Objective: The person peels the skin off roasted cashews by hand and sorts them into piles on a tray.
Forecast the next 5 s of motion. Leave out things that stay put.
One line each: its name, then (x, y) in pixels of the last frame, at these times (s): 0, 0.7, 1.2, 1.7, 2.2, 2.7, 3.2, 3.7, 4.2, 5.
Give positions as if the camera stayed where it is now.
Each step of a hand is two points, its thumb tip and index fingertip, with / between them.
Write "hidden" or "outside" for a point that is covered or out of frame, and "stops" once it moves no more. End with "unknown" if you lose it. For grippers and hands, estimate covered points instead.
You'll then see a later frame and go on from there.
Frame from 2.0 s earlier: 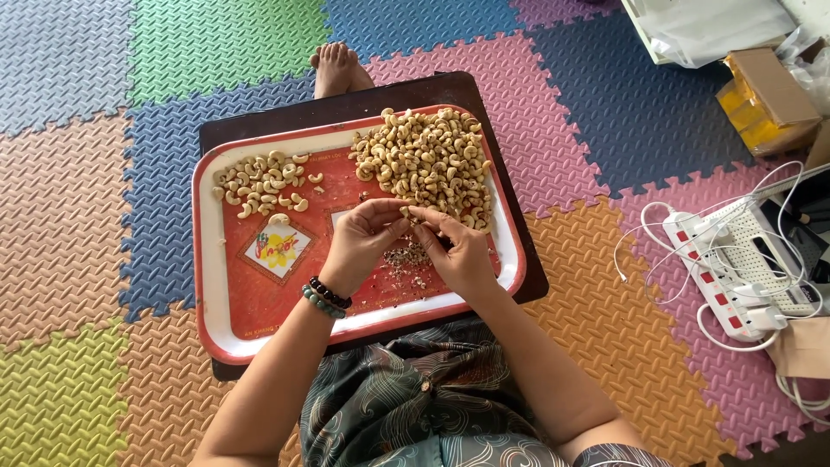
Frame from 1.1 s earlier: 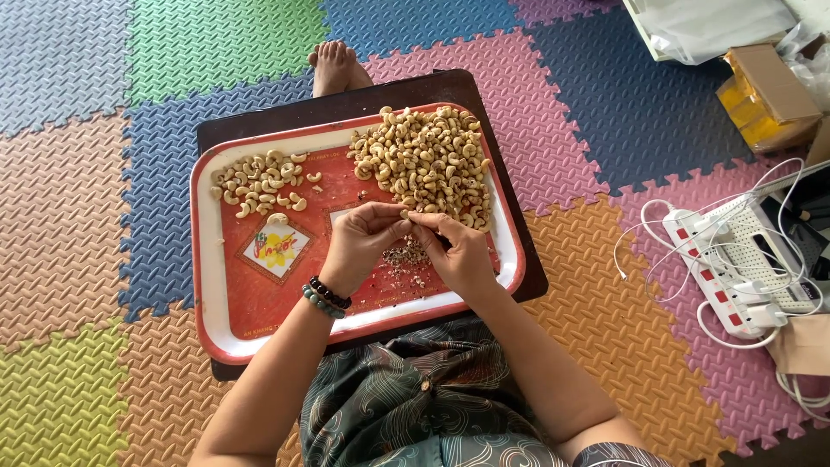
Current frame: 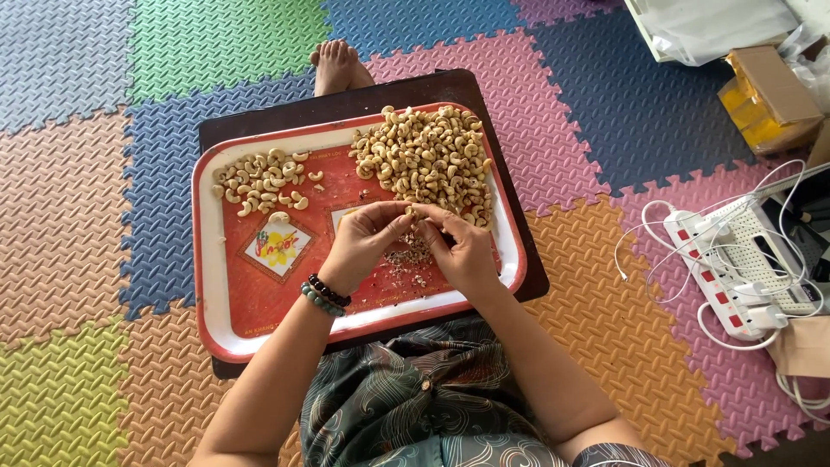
cashew nut: hidden hidden hidden hidden hidden hidden (386, 177) (410, 197) (416, 207) (413, 209)
left hand: (407, 217)/(408, 207) (406, 216)/(408, 208) (410, 220)/(408, 208) (412, 221)/(409, 212) (311, 176)/(278, 149) (377, 192)/(392, 168) (387, 186)/(385, 170) (401, 200)/(402, 184) (411, 220)/(411, 195) (410, 217)/(410, 196)
right hand: (420, 222)/(411, 206) (418, 225)/(410, 211) (416, 226)/(410, 210) (417, 224)/(409, 210) (434, 218)/(425, 206) (431, 221)/(424, 209) (429, 224)/(422, 214) (437, 217)/(428, 202) (426, 222)/(419, 203) (423, 221)/(416, 207)

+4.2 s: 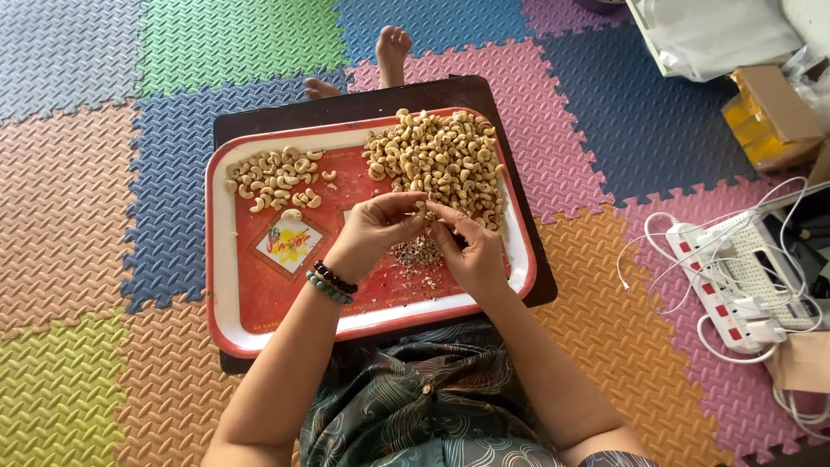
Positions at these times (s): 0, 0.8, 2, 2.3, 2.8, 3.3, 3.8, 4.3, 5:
right hand: (433, 224)/(427, 204) (430, 223)/(424, 208) (428, 221)/(423, 213) (433, 223)/(427, 209) (431, 222)/(423, 206) (425, 226)/(420, 215) (423, 230)/(419, 220) (430, 223)/(421, 219) (427, 226)/(422, 205)

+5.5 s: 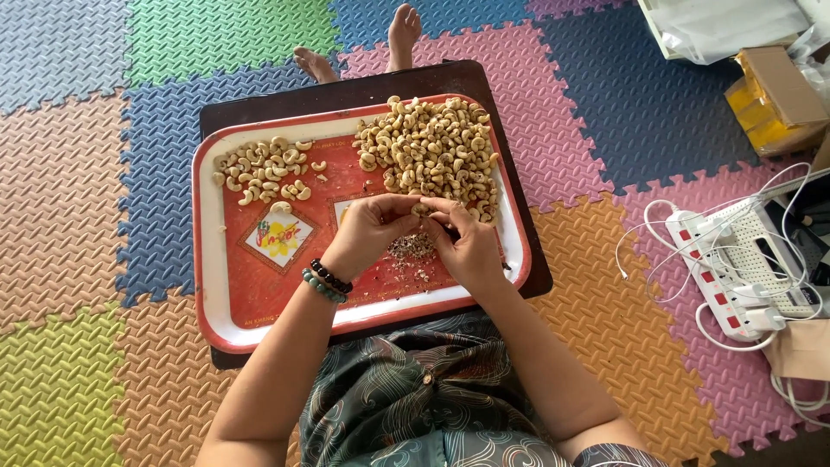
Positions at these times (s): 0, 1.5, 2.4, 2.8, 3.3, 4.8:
left hand: (415, 220)/(419, 200) (404, 198)/(412, 191) (411, 213)/(417, 199) (415, 215)/(416, 205) stops

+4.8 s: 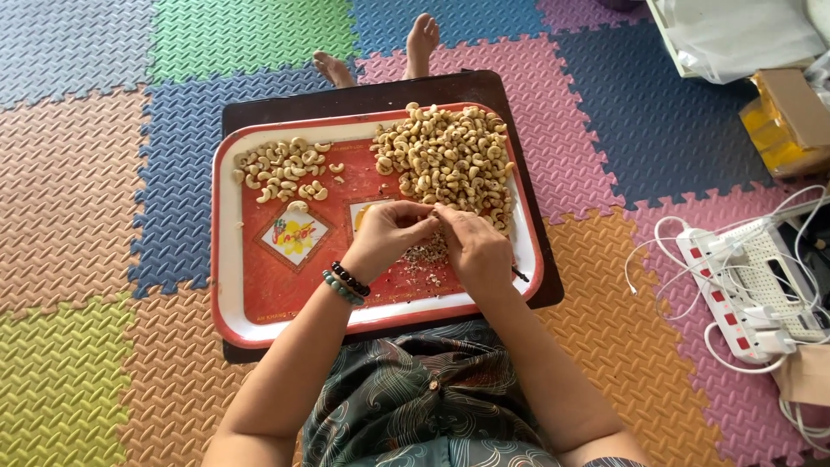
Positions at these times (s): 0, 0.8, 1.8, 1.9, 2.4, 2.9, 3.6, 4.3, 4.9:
left hand: (432, 221)/(428, 208) (420, 207)/(422, 196) (429, 220)/(428, 199) (432, 221)/(430, 202) (431, 222)/(433, 199) (432, 224)/(432, 203) (430, 215)/(431, 192) stops

